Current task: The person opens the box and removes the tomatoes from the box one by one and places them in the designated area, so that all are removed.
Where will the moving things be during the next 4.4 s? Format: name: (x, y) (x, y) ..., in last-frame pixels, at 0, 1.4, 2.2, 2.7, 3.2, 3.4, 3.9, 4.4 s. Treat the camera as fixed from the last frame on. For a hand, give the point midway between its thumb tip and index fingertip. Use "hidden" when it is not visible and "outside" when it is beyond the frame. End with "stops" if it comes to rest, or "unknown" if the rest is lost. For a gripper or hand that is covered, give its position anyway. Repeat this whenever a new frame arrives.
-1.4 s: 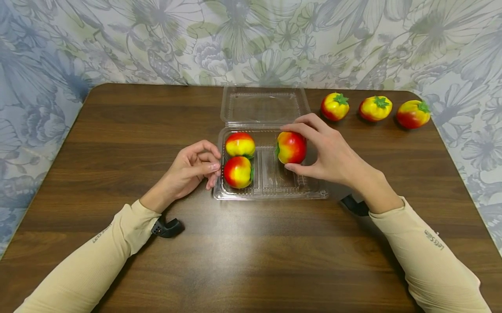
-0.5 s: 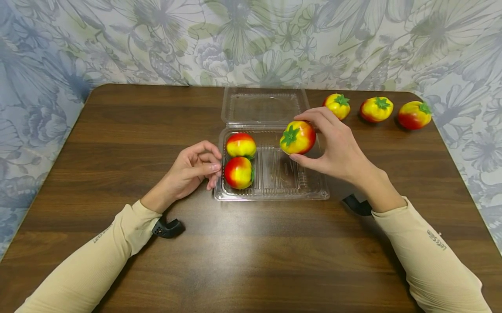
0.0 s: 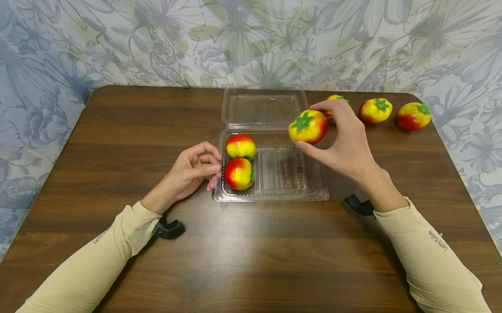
red and yellow tomato: (308, 127) (345, 127) (342, 133) stops
right hand: (307, 126) (347, 121) (345, 129) (343, 126) (345, 125) (346, 126) (345, 127) (345, 120)

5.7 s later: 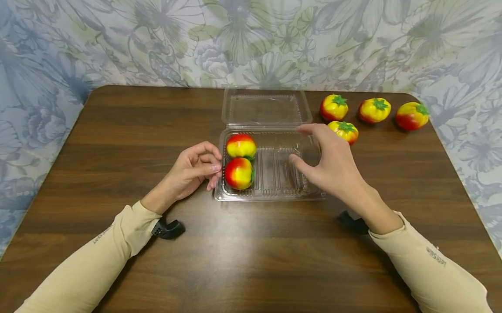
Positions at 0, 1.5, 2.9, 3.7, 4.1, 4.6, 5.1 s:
red and yellow tomato: (239, 173) (240, 174) (241, 174) (246, 172) (269, 161) (279, 154) (289, 145)
right hand: (295, 143) (237, 174) (238, 174) (246, 171) (270, 159) (280, 151) (286, 141)

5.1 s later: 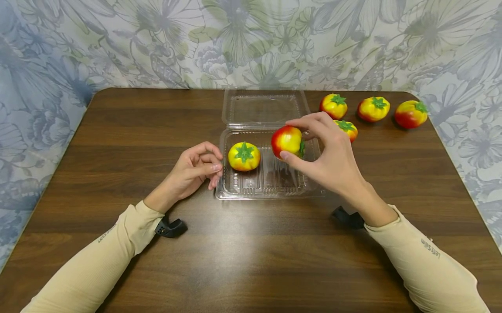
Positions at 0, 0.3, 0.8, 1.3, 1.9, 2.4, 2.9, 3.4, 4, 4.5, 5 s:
red and yellow tomato: (288, 143) (300, 140) (336, 129) (363, 122) (379, 120) (386, 122) (375, 133) stops
right hand: (285, 139) (295, 135) (335, 122) (358, 113) (377, 108) (387, 111) (376, 122) (374, 122) (381, 114) (378, 113) (365, 114)

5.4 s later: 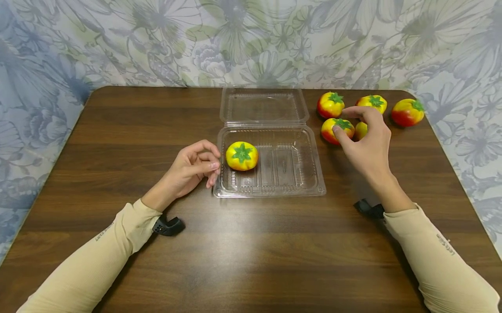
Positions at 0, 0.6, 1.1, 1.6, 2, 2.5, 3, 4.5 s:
red and yellow tomato: (242, 156) (242, 156) (242, 156) (242, 156) (242, 156) (242, 156) (242, 155) (252, 153)
right hand: (342, 119) (312, 132) (297, 137) (268, 142) (243, 143) (237, 151) (237, 157) (246, 153)

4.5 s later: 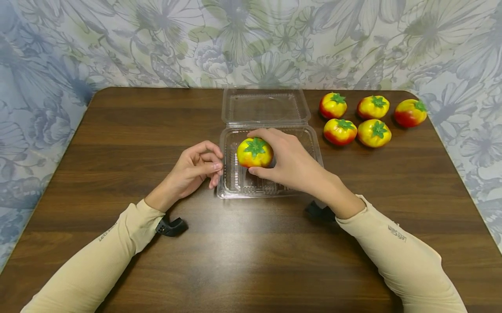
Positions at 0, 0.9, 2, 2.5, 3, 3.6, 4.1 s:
red and yellow tomato: (255, 153) (308, 130) (386, 104) (433, 101) (433, 113) (413, 134) (410, 137)
right hand: (248, 154) (304, 129) (386, 97) (436, 93) (439, 106) (418, 128) (416, 130)

